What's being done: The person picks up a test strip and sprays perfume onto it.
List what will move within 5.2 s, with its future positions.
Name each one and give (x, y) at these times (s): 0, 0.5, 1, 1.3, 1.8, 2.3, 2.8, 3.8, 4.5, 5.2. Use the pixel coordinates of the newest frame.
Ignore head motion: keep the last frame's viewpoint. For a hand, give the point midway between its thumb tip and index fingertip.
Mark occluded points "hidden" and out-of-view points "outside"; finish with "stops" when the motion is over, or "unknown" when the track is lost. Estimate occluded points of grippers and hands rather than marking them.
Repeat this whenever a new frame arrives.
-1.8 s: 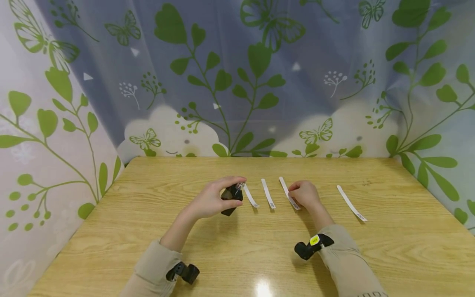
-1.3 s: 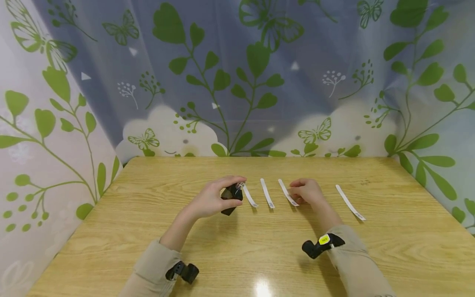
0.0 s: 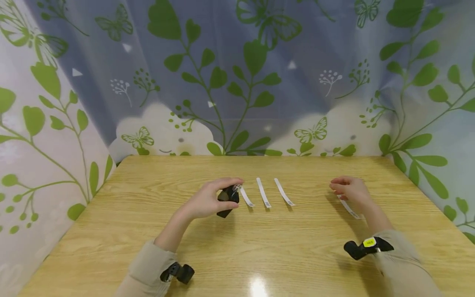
white paper test strip: (345, 205) (345, 205) (345, 205) (345, 202) (343, 202) (341, 202) (341, 203) (336, 191) (308, 192) (286, 207)
right hand: (326, 181) (338, 186) (337, 193) (336, 196) (336, 199) (336, 201) (335, 200) (329, 187) (304, 190) (283, 204)

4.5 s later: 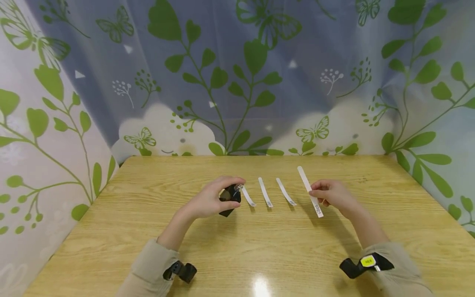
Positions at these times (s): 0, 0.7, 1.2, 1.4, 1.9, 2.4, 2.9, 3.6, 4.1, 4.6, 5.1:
black perfume bottle: (230, 200) (232, 197) (232, 198) (232, 199) (232, 199) (231, 199) (232, 200) (232, 199) (229, 196) (225, 195) (218, 191)
white paper test strip: (310, 191) (287, 206) (281, 210) (280, 211) (279, 211) (279, 211) (277, 211) (278, 211) (280, 212) (287, 210) (296, 209)
left hand: (243, 191) (245, 188) (244, 189) (244, 190) (244, 190) (244, 189) (245, 191) (245, 191) (241, 187) (237, 184) (227, 180)
right hand: (305, 189) (285, 203) (278, 207) (278, 208) (276, 208) (277, 208) (276, 208) (277, 208) (278, 208) (283, 208) (292, 205)

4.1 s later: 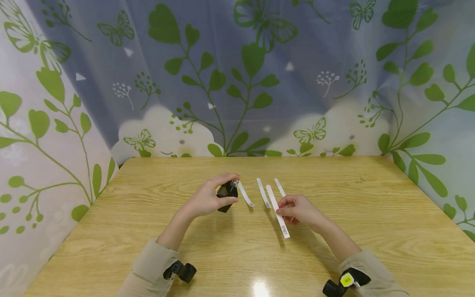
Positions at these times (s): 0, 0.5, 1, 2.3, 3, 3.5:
black perfume bottle: (227, 196) (223, 195) (217, 191) (191, 197) (188, 199) (186, 198)
white paper test strip: (278, 211) (284, 210) (294, 209) (320, 199) stops
left hand: (240, 187) (235, 184) (226, 180) (200, 187) (195, 189) (191, 190)
right hand: (276, 208) (281, 208) (290, 205) (314, 197) stops

